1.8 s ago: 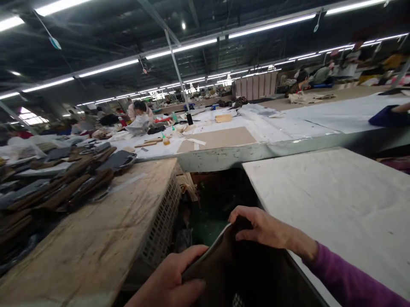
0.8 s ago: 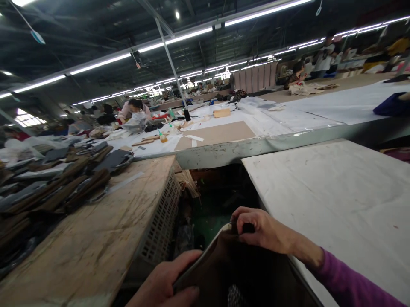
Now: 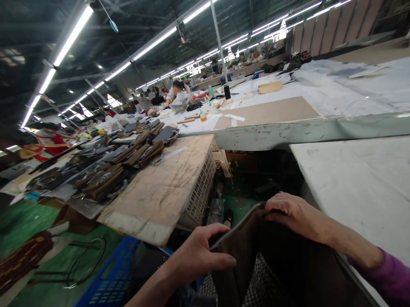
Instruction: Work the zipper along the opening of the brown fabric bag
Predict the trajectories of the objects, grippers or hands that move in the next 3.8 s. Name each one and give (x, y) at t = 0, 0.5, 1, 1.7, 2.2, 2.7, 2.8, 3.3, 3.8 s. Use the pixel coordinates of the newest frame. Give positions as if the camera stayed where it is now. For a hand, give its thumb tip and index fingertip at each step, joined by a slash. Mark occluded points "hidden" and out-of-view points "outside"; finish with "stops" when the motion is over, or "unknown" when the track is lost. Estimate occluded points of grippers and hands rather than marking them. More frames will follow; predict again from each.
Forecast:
brown fabric bag: (282, 264) (280, 261) (280, 264) (275, 259) (275, 250) (266, 250) (263, 251) (254, 254) (249, 262)
left hand: (235, 267)/(237, 243) (224, 250)/(230, 251) (226, 249)/(232, 254) (228, 238)/(231, 246) unknown
right hand: (265, 217)/(269, 220) (265, 217)/(274, 221) (264, 214)/(273, 217) (266, 215)/(273, 219) (266, 214)/(269, 218) (264, 212)/(265, 216) (262, 211)/(264, 216) (259, 213)/(260, 217) (253, 214)/(256, 220)

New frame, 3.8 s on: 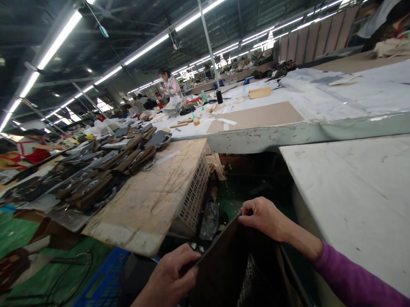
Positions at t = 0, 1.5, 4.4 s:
brown fabric bag: (240, 266) (256, 244) (295, 260)
left hand: (200, 264)/(204, 275) (239, 216)/(239, 218) (284, 226)/(279, 223)

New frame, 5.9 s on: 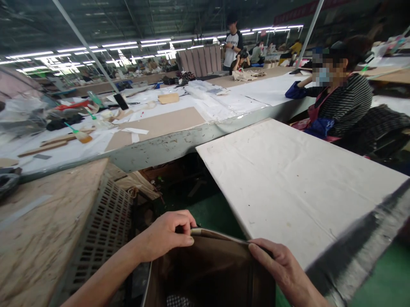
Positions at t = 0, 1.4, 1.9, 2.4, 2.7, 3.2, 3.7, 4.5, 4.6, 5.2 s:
brown fabric bag: (211, 271) (223, 274) (226, 275) (213, 283) (199, 287) (199, 283) (197, 286) (191, 280) (191, 280) (194, 283)
left hand: (192, 241)/(183, 243) (214, 239)/(209, 241) (213, 237)/(209, 242) (211, 248)/(207, 252) (201, 257)/(198, 255) (189, 242)/(187, 248) (190, 247)/(185, 237) (170, 251)/(175, 246) (171, 249)/(176, 246) (172, 253)/(174, 247)
right hand: (250, 247)/(245, 260) (251, 248)/(243, 251) (251, 248)/(242, 252) (223, 250)/(220, 252) (218, 249)/(215, 255) (216, 247)/(214, 254) (211, 252)/(209, 255) (197, 243)/(192, 248) (197, 242)/(192, 248) (186, 245)/(185, 252)

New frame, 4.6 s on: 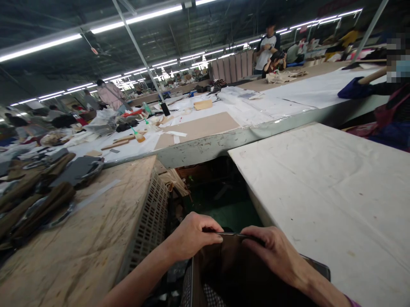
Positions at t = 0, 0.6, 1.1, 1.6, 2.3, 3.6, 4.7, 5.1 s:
brown fabric bag: (242, 275) (246, 279) (246, 278) (248, 277) (246, 280) (249, 279) (249, 278) (246, 281)
left hand: (221, 240)/(224, 238) (222, 244)/(223, 239) (222, 239)/(223, 243) (223, 236)/(224, 242) (223, 243)/(223, 247) (224, 239)/(225, 244) (223, 237)/(224, 244) (224, 245)/(223, 237)
right hand: (245, 240)/(240, 245) (234, 240)/(232, 247) (234, 237)/(231, 242) (237, 236)/(235, 242) (236, 242)/(231, 244) (239, 240)/(238, 239) (238, 240)/(233, 235) (237, 243)/(230, 243)

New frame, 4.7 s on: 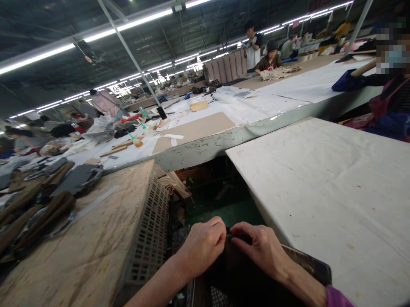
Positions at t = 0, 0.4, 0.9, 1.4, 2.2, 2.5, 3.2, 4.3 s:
brown fabric bag: (247, 278) (243, 281) (249, 280) (250, 280) (249, 281) (240, 291) outside (253, 306)
left hand: (220, 238)/(222, 245) (222, 246)/(220, 238) (222, 243)/(227, 242) (219, 239)/(225, 242) (204, 245)/(210, 248) (184, 267)/(191, 268) (189, 304)/outside (228, 276)/(233, 278)
right hand: (235, 240)/(231, 236) (234, 243)/(228, 243) (238, 239)/(233, 246) (238, 237)/(247, 253) (266, 257)/(265, 261) (262, 263)/(262, 267) (230, 305)/(226, 300) (238, 269)/(232, 276)

